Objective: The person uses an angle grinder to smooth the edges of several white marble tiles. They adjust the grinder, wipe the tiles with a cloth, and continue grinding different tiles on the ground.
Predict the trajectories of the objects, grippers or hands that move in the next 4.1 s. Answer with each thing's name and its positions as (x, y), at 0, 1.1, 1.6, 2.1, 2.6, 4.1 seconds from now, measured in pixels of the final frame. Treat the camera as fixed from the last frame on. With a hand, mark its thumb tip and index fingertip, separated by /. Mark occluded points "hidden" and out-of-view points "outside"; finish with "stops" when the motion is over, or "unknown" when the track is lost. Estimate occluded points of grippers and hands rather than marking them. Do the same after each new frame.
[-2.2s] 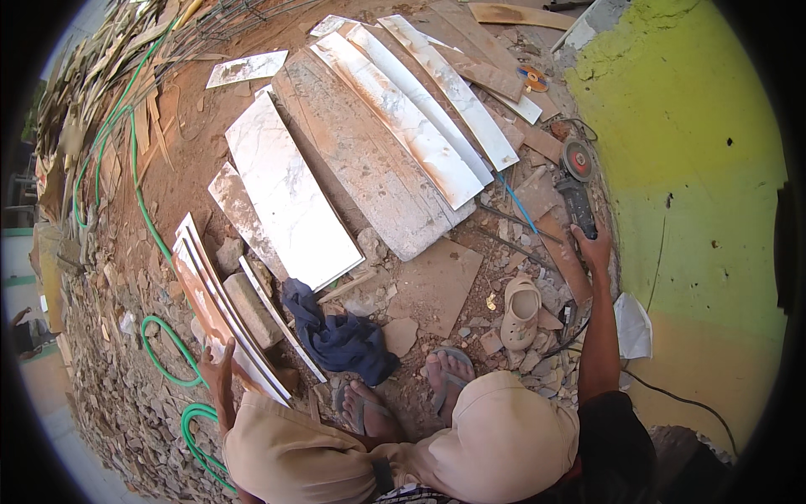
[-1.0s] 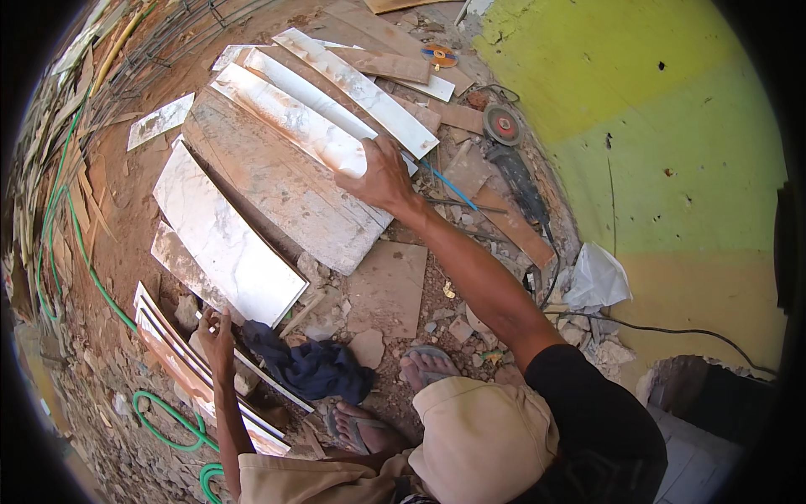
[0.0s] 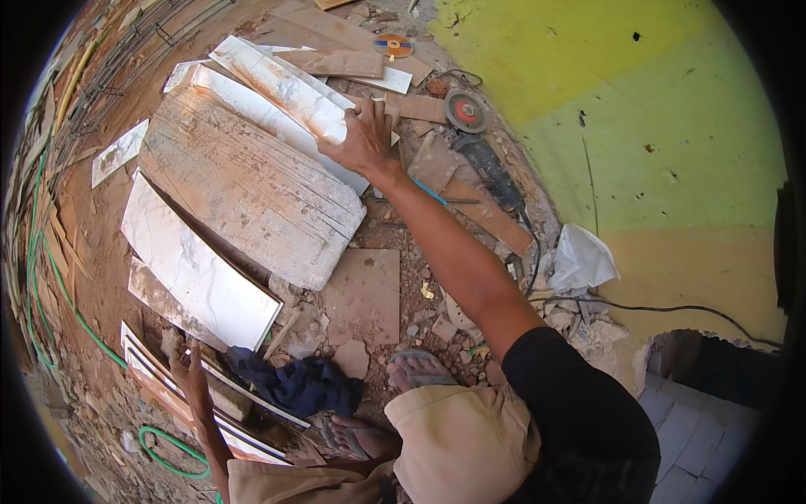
left hand: (191, 343)/(181, 338) outside outside outside outside unknown
right hand: (321, 144)/(348, 119) (500, 478)/(491, 462) outside/(507, 492) outside/(509, 499) outside unknown

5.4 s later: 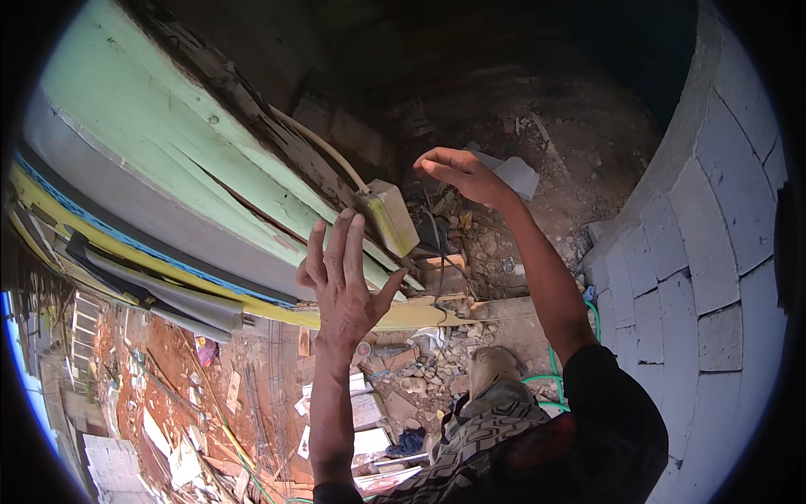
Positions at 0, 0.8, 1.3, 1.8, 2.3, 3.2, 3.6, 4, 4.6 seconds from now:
angle grinder: (383, 350) (383, 350) (383, 350) (383, 350) (383, 350) (388, 347) (373, 368) (388, 379) (393, 382)
grey grinding disc with red centre: (362, 349) (362, 349) (362, 349) (362, 349) (362, 349) (365, 347) (357, 359) (372, 370) (375, 372)
small metal lock nut: hidden hidden hidden hidden hidden (370, 336) (376, 351) (382, 366) (381, 369)
black power cord: (441, 271) (432, 276) (443, 276) (503, 323) (447, 354) (438, 380) stops
left hand: (402, 274)/(359, 220) (406, 235)/(406, 185) (412, 236)/(417, 182) (409, 301)/(383, 275) (426, 433)/(420, 429) (393, 382)/(394, 381) (380, 362)/(369, 366) (392, 371)/(383, 373) (392, 374)/(386, 374)
right hand: (430, 166)/(423, 167) (427, 177)/(408, 184) (450, 143)/(434, 166) (533, 253)/(537, 258) (450, 351)/(457, 351) (394, 348)/(393, 336) (384, 372)/(387, 364) (403, 389)/(401, 376) (386, 378)/(389, 360)

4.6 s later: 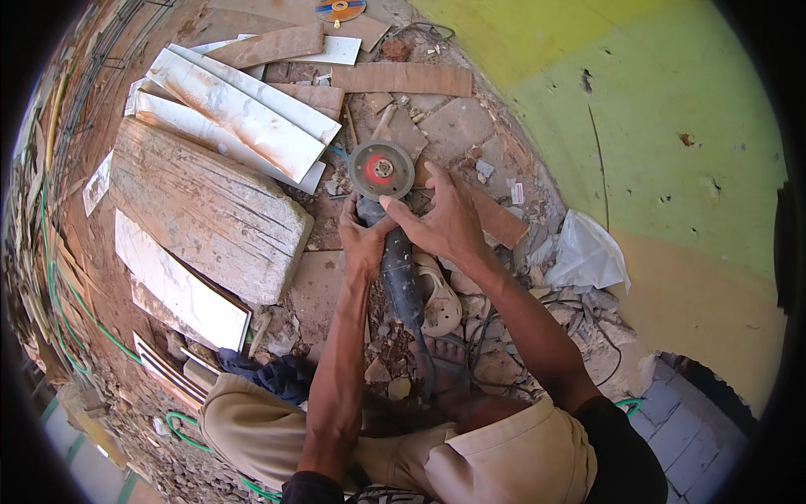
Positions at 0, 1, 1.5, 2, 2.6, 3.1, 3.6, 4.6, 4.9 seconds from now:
grey grinding disc with red centre: (382, 170) (391, 164) (402, 156) (408, 175) (407, 168) (404, 159) (396, 161) (381, 167) (388, 189)
left hand: (401, 213)/(377, 188) (405, 214)/(377, 186) (417, 216)/(373, 183) (426, 212)/(379, 178) (429, 210)/(382, 176) (425, 196)/(384, 174) (423, 200)/(382, 175) (420, 203)/(382, 175) (429, 199)/(389, 167)
right hand: (386, 214)/(429, 172) (363, 179)/(405, 133) (380, 154)/(409, 131) (405, 131)/(410, 136) (399, 141)/(412, 138) (402, 144)/(405, 150) (391, 146)/(406, 141) (380, 154)/(397, 142) (391, 134)/(435, 112)

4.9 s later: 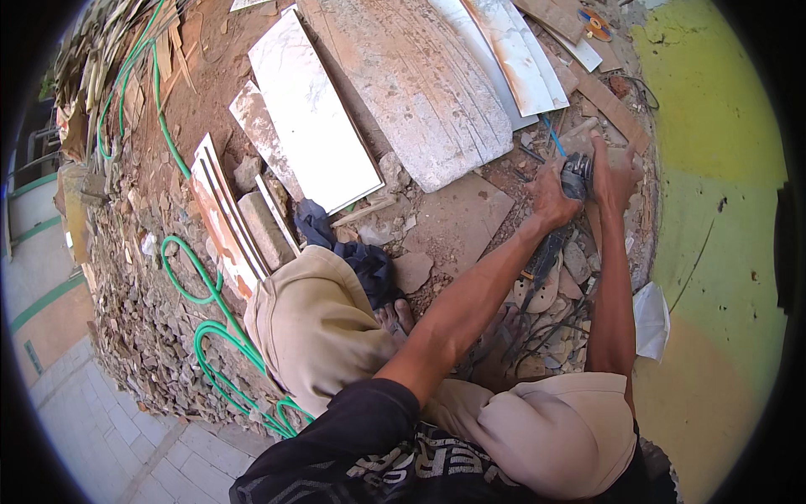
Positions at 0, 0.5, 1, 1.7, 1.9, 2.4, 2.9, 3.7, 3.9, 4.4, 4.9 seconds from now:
angle grinder: (554, 227) (577, 201) (568, 211) (555, 225) (554, 226) (552, 232) (555, 232) (551, 235) (547, 227) (537, 221) (536, 226)
dark blue cloth: (353, 258) (345, 266) (543, 226) (600, 188) (598, 189) (593, 191) (597, 191) (595, 182) (584, 151) (641, 197) (644, 242)
grey grinding disc with red centre: (592, 174) (597, 180) hidden hidden hidden hidden hidden hidden hidden (572, 166) (571, 163)
left hand: (582, 203)/(566, 159) (590, 205)/(570, 158) (573, 202)/(554, 155) (576, 204)/(561, 160) (576, 205)/(561, 161) (577, 201)/(558, 161) (573, 203)/(560, 160) (570, 209)/(557, 166) (574, 197)/(561, 154) (561, 204)/(542, 157) (560, 204)/(541, 148)
right hand: (596, 140)/(623, 149) (389, 284)/(365, 272) (609, 175)/(577, 138) (612, 148)/(606, 161) (600, 148)/(593, 169) (584, 143)/(599, 164) (584, 146)/(591, 169) (575, 150)/(593, 160) (565, 148)/(592, 133) (670, 176)/(661, 171) (575, 172)/(584, 159)

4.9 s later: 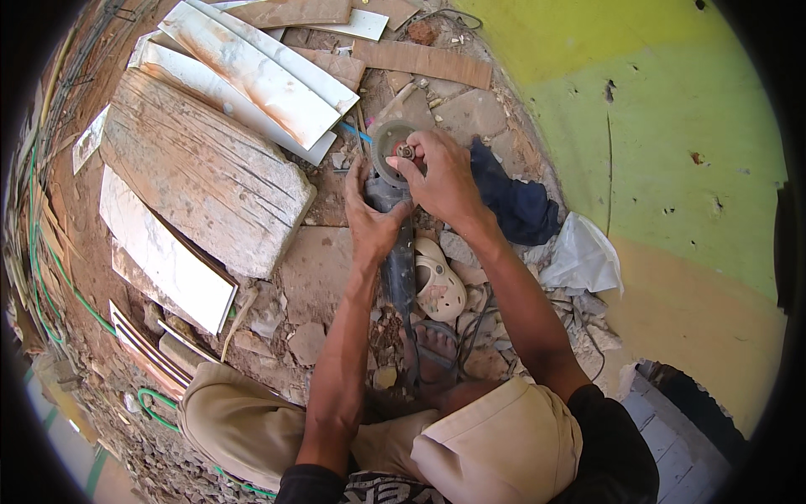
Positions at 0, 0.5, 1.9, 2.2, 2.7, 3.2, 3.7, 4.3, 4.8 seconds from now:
small metal lock nut: (405, 152) (404, 153) (398, 153) (398, 152) (398, 152) (443, 166) hidden hidden hidden
right hand: (402, 164)/(407, 143) (423, 162)/(406, 116) (395, 166)/(389, 138) (392, 169)/(390, 141) (390, 162)/(393, 139) (432, 144)/(427, 140) (419, 159)/(418, 163) (423, 184)/(416, 162) (417, 198)/(400, 171)

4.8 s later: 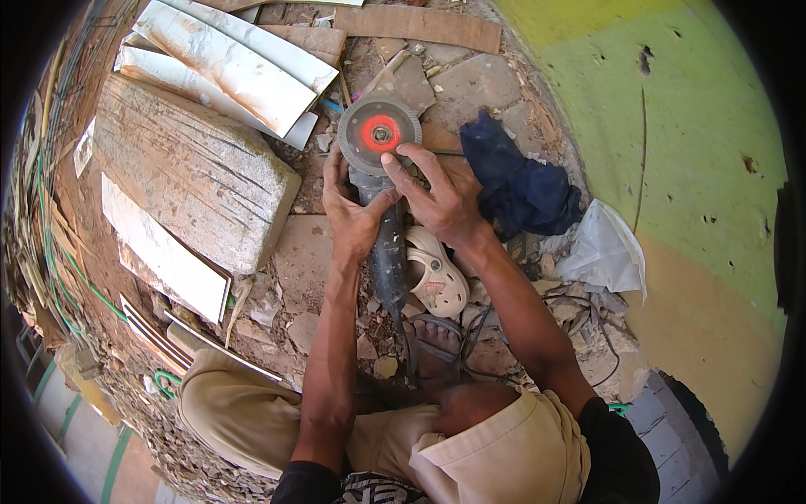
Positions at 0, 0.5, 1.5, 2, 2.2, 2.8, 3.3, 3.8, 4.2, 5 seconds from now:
small metal lock nut: hidden hidden (433, 120) (393, 127) stops
right hand: (412, 182)/(388, 153) (413, 190)/(385, 161) (423, 130)/(420, 107) (394, 138)/(389, 113) (385, 143)/(382, 122) (381, 145)/(391, 118) (381, 143)/(395, 119) (378, 142)/(393, 113) (399, 150)/(404, 127) (394, 144)/(392, 124)

